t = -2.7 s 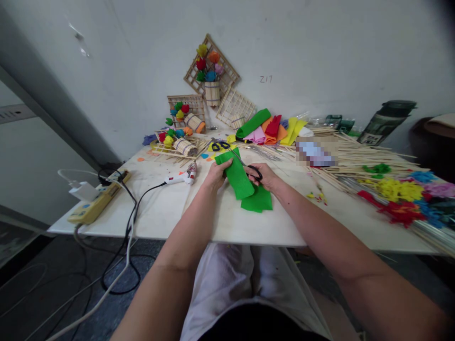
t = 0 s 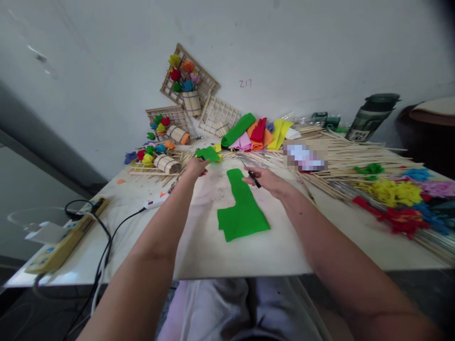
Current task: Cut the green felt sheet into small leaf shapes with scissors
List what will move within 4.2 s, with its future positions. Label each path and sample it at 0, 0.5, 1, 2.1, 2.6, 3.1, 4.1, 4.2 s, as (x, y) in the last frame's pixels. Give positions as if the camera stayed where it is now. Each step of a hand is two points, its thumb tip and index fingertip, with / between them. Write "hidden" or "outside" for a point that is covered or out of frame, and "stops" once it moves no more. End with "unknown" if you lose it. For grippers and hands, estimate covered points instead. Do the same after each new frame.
black-handled scissors: (250, 173) (244, 180) (251, 171) (248, 173) (255, 168) (247, 174) (242, 182) (241, 182)
large green felt sheet: (242, 211) (244, 211) (245, 198) (224, 175) (230, 170) (221, 183) (201, 170) (202, 169)
left hand: (209, 161)/(208, 168) (244, 190)/(237, 189) (249, 189)/(236, 196) (235, 178)/(231, 180) (213, 166)/(229, 176) (234, 191)/(235, 184) (207, 170)/(206, 166) (207, 170)/(206, 166)
right hand: (241, 180)/(241, 172) (248, 188)/(245, 180) (243, 176)/(244, 168) (240, 181)/(242, 168) (243, 172)/(250, 163) (238, 183)/(241, 170) (236, 182)/(237, 186) (236, 182)/(237, 187)

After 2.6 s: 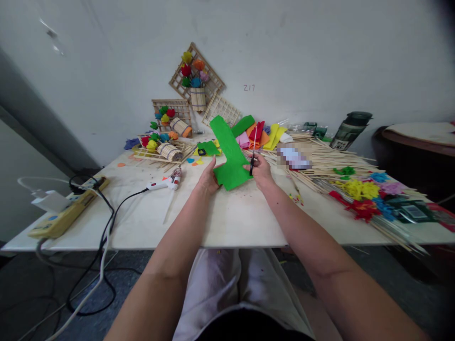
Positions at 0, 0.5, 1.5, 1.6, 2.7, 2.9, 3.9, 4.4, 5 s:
black-handled scissors: (252, 160) (245, 164) (240, 172) stops
large green felt sheet: (231, 159) (222, 170) (204, 158) (205, 158) (206, 161) stops
left hand: (216, 154)/(229, 165) (234, 176)/(233, 173) (209, 159)/(208, 156) (209, 159)/(208, 156) (209, 160)/(210, 157) (211, 160)/(211, 158) (211, 160)/(211, 159) (211, 160)/(211, 158) (215, 162)/(215, 160)
right hand: (242, 162)/(248, 156) (237, 172)/(240, 161) (235, 171)/(235, 175) (235, 171)/(235, 176) (232, 179)/(238, 183) stops

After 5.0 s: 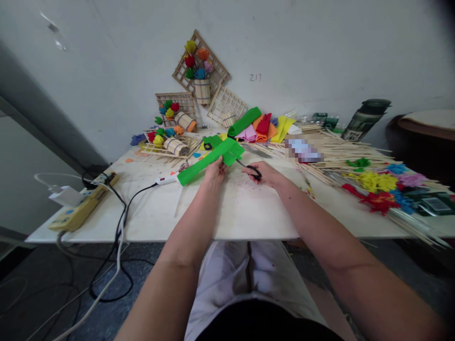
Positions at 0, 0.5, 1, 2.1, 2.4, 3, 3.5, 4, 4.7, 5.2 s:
right hand: (241, 170)/(245, 175) (243, 168)/(247, 173) (243, 170)/(248, 175) (241, 168)/(247, 174) (241, 167)/(245, 172) (240, 168)/(247, 174) (240, 169)/(245, 173) (238, 173)/(240, 162) (240, 164)/(247, 172) (239, 163)/(247, 172)

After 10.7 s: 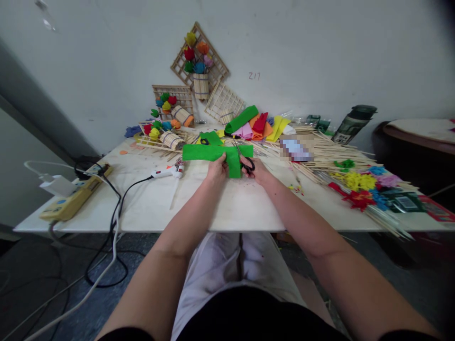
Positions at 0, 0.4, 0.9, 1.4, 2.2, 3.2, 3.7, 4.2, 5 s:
black-handled scissors: (244, 160) (244, 159) (243, 159) (247, 158) (256, 151) (245, 167) (244, 165) stops
left hand: (227, 151)/(224, 151) (227, 151)/(224, 150) (224, 154)/(223, 154) (223, 152)/(224, 153) (220, 152)/(220, 149) (216, 150)/(220, 148) (220, 151)/(223, 149) stops
right hand: (238, 155)/(241, 164) (238, 154)/(241, 163) (236, 158)/(241, 165) (235, 161)/(242, 154) (244, 152)/(246, 147) (237, 165)/(236, 170) (236, 165)/(238, 170) (235, 163)/(238, 169) (234, 160)/(240, 167)

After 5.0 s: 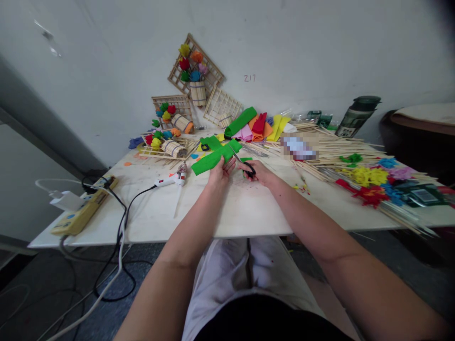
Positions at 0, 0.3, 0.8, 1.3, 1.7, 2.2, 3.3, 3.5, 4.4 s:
black-handled scissors: (245, 165) (245, 165) (244, 165) (243, 165) (244, 165) (246, 164) (246, 163) (248, 162) (252, 158)
large green felt sheet: (218, 155) (218, 156) (217, 156) (218, 156) (219, 156) (222, 157) (224, 156) (225, 155) (231, 154)
left hand: (223, 157)/(226, 154) (224, 156)/(226, 154) (223, 157)/(224, 155) (222, 157)/(223, 156) (223, 157)/(224, 155) (227, 157)/(229, 155) (216, 155)/(220, 154) (212, 156)/(213, 154) (220, 157)/(218, 156)
right hand: (235, 164)/(241, 170) (237, 165)/(243, 170) (237, 165)/(242, 170) (237, 167)/(243, 171) (238, 166)/(243, 171) (237, 162)/(242, 168) (239, 163)/(242, 168) (241, 161)/(243, 167) (245, 152)/(245, 162)

